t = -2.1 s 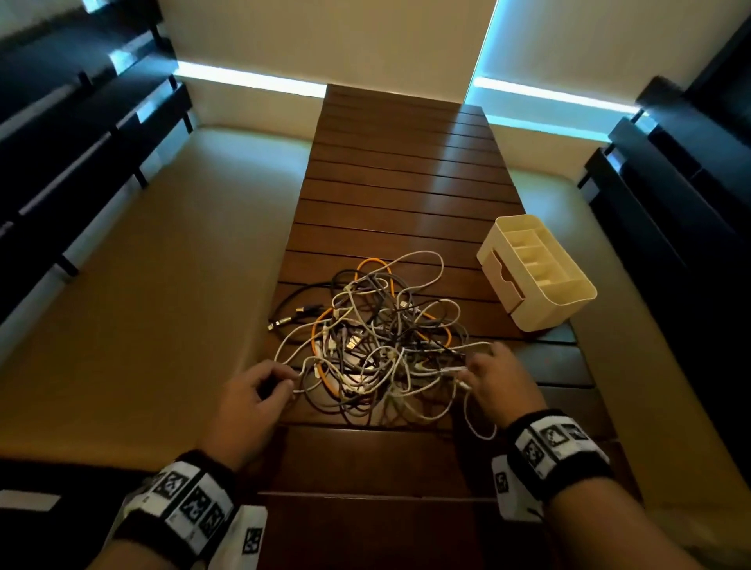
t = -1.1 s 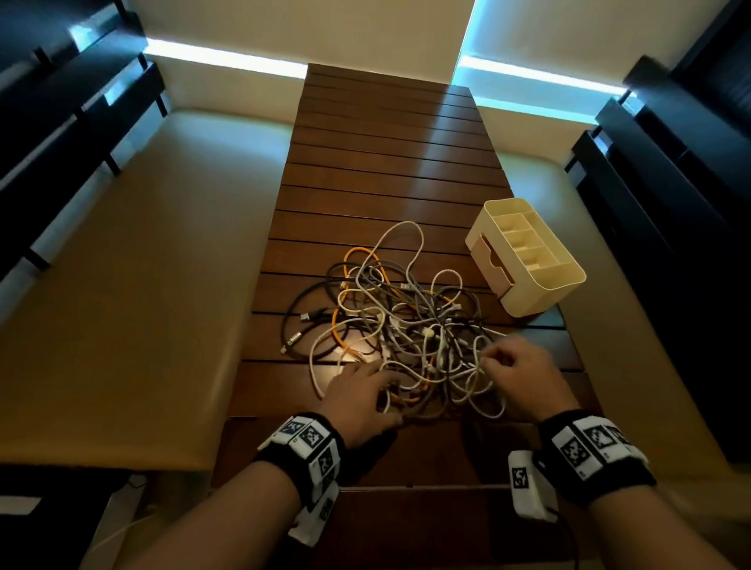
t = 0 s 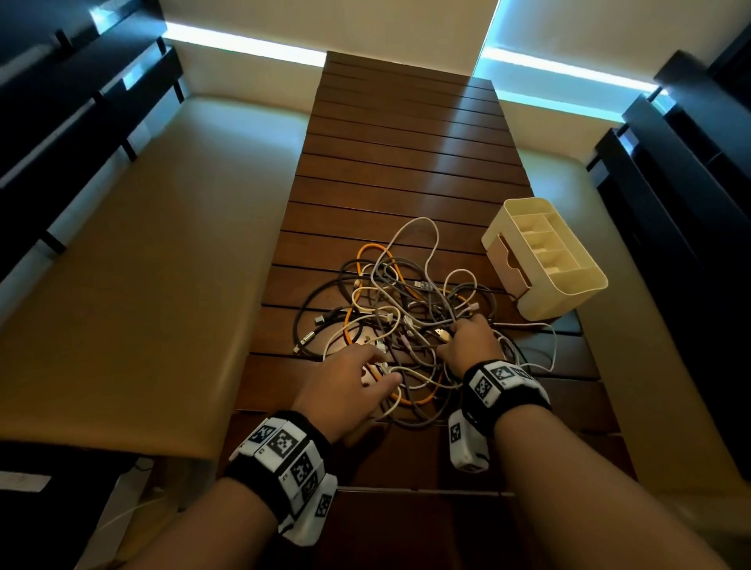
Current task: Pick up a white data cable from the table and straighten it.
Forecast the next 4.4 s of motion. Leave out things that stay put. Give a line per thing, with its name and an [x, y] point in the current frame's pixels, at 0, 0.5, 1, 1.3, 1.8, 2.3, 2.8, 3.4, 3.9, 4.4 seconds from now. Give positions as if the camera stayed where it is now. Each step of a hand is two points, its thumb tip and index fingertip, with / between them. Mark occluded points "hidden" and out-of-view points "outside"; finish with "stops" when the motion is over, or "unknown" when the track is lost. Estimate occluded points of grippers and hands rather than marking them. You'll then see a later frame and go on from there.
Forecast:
tangled pile of cables: [397, 320] [400, 326] [401, 323] [418, 309] [455, 326] [457, 350] [443, 378] stops
white data cable: hidden hidden hidden [476, 315] [490, 316] [461, 278] [461, 247] [415, 295] [409, 301] [425, 282]
left hand: [400, 372]/[390, 356] [364, 360]/[366, 351] [382, 359]/[382, 351] [416, 343]/[419, 332] [452, 342]/[456, 326] [435, 304]/[443, 302] [466, 242]/[487, 252] [429, 230]/[441, 258] [410, 311]/[399, 340] [420, 291]/[430, 306]
right hand: [440, 346]/[454, 335] [446, 346]/[454, 344] [448, 349]/[446, 346] [471, 323]/[476, 321] [489, 310]/[486, 313] [460, 275]/[448, 272] [468, 251]/[464, 242] [424, 323]/[425, 352] [417, 284]/[429, 301] [446, 264]/[447, 285]

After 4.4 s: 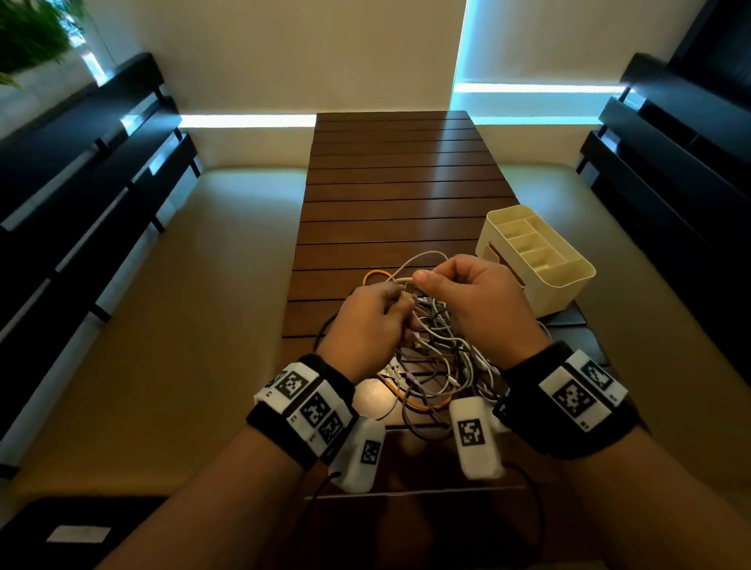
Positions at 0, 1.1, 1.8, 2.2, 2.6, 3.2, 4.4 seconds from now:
tangled pile of cables: [428, 353] [428, 353] [428, 353] [428, 353] [428, 353] [428, 353] [399, 359]
white data cable: [408, 288] [386, 304] [366, 243] [391, 247] [397, 194] [393, 248] [383, 239]
left hand: [407, 297]/[418, 309] [370, 232]/[378, 255] [335, 237]/[330, 243] [411, 251]/[418, 246] [366, 127]/[359, 178] [413, 244]/[402, 278] [387, 225]/[389, 256]
right hand: [420, 270]/[425, 287] [428, 300]/[426, 306] [427, 266]/[426, 285] [403, 256]/[406, 266] [437, 240]/[440, 260] [399, 247]/[405, 265] [389, 232]/[397, 251]

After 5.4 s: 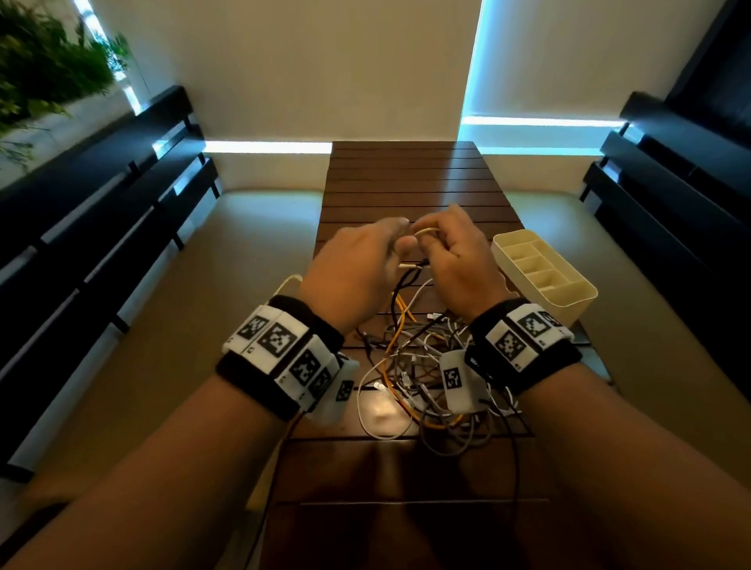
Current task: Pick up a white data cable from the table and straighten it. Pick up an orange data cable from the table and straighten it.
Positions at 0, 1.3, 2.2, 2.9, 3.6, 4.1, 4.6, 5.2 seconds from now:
tangled pile of cables: [422, 358] [411, 363] [429, 371] [425, 384] [425, 384] [446, 360] [425, 365] [442, 361]
white data cable: [420, 233] [421, 215] [419, 263] [432, 487] [381, 549] [401, 486] [411, 474] [417, 473]
left hand: [416, 237]/[416, 222] [400, 213]/[402, 226] [414, 272]/[416, 289] [390, 256]/[419, 267] [392, 297]/[404, 300] [372, 322]/[386, 330] [374, 313]/[399, 321] [370, 322]/[392, 332]
right hand: [423, 231]/[413, 231] [396, 292]/[400, 288] [421, 271]/[414, 281] [386, 365]/[381, 328] [390, 367]/[384, 373] [420, 395]/[427, 390] [425, 328]/[426, 321] [440, 383]/[435, 378]

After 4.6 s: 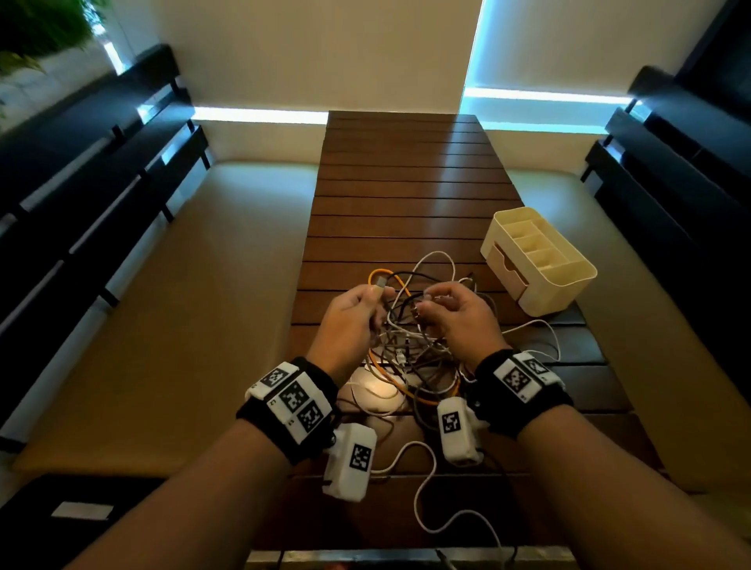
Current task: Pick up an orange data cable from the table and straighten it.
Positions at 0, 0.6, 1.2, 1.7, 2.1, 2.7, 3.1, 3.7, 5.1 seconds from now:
tangled pile of cables: [422, 341] [439, 337] [441, 332] [437, 329] [426, 343] stops
white data cable: [405, 449] [412, 448] [405, 449] [398, 446] [405, 443] [422, 439] [428, 448] [419, 448] [373, 476]
white data cable: hidden hidden hidden [404, 336] [409, 311] [423, 252] [408, 248] [397, 262] [395, 251]
left hand: [371, 287]/[396, 296] [366, 297]/[388, 307] [361, 299]/[382, 309] [359, 297]/[379, 306] [381, 284]/[394, 286] [401, 245]/[410, 236] [408, 246]/[424, 237] [399, 246]/[417, 247] [365, 259]/[357, 278]
right hand: [422, 304]/[423, 297] [436, 360]/[431, 355] [402, 361]/[410, 366] [411, 364]/[407, 349] [403, 318]/[402, 317] [412, 270]/[419, 259] [414, 256]/[415, 260] [413, 279]/[435, 262] [444, 244]/[423, 267]

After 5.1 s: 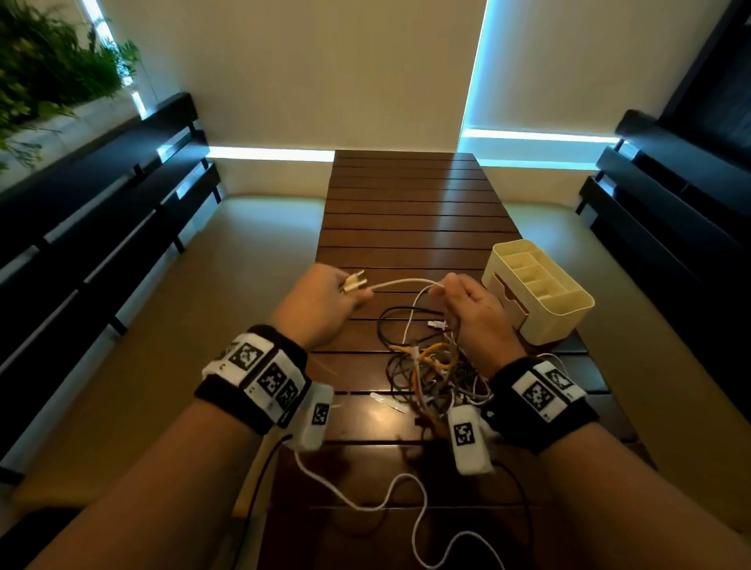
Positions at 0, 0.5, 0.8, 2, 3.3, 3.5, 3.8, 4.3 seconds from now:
tangled pile of cables: [432, 367] [430, 355] [431, 347] [423, 362] [410, 382] [412, 377] stops
white data cable: [381, 503] [373, 482] [390, 463] [339, 486] [347, 491] [352, 480] [342, 487] [356, 482]
white data cable: [401, 282] [392, 275] [392, 247] [381, 251] [373, 332] [380, 284] [382, 289] [400, 282]
left hand: [374, 290]/[365, 307] [407, 269]/[388, 302] [370, 185]/[355, 231] [331, 235]/[336, 251] [387, 262]/[380, 270] [356, 208]/[357, 225] [360, 244]/[367, 247] [382, 261]/[381, 270]
right hand: [446, 275]/[428, 297] [401, 272]/[399, 281] [404, 314]/[408, 337] [422, 265]/[408, 283] [397, 282]/[392, 302] [414, 299]/[408, 324] [410, 282]/[405, 295] [407, 307]/[412, 321]

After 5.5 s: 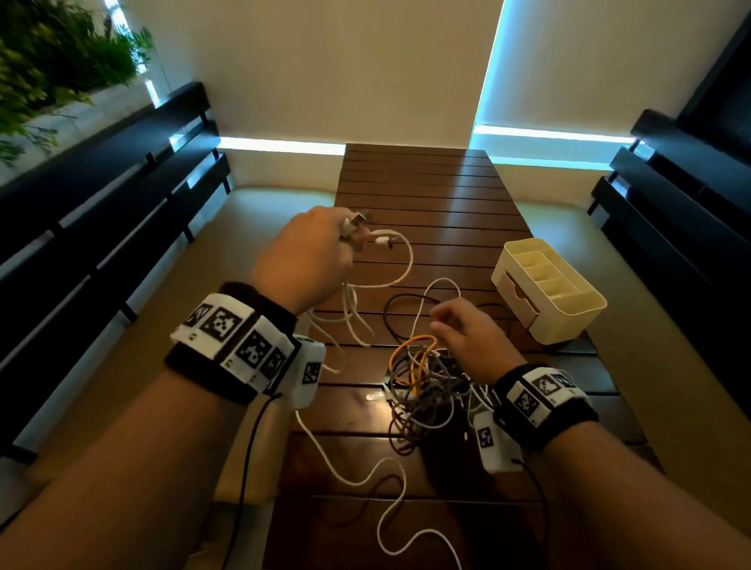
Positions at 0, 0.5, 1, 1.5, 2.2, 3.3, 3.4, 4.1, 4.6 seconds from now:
white data cable: [361, 482] [374, 487] [381, 496] [414, 531] [422, 549] [383, 513] [378, 508] [379, 500] [361, 483]
white data cable: [381, 282] [381, 307] [386, 384] [447, 517] [419, 377] [394, 434] [392, 439] [380, 434] [362, 428]
left hand: [362, 230]/[362, 247] [383, 243]/[389, 260] [406, 268]/[404, 288] [434, 307]/[459, 305] [410, 301]/[430, 291] [394, 350]/[411, 346] [387, 348]/[408, 345] [386, 341]/[398, 361] [361, 338]/[373, 354]
right hand: [433, 322]/[429, 316] [415, 293]/[413, 299] [441, 395]/[439, 403] [495, 541]/[505, 552] [386, 395]/[406, 341] [405, 422]/[401, 419] [432, 383]/[430, 380] [440, 358]/[443, 363] [435, 337]/[430, 338]

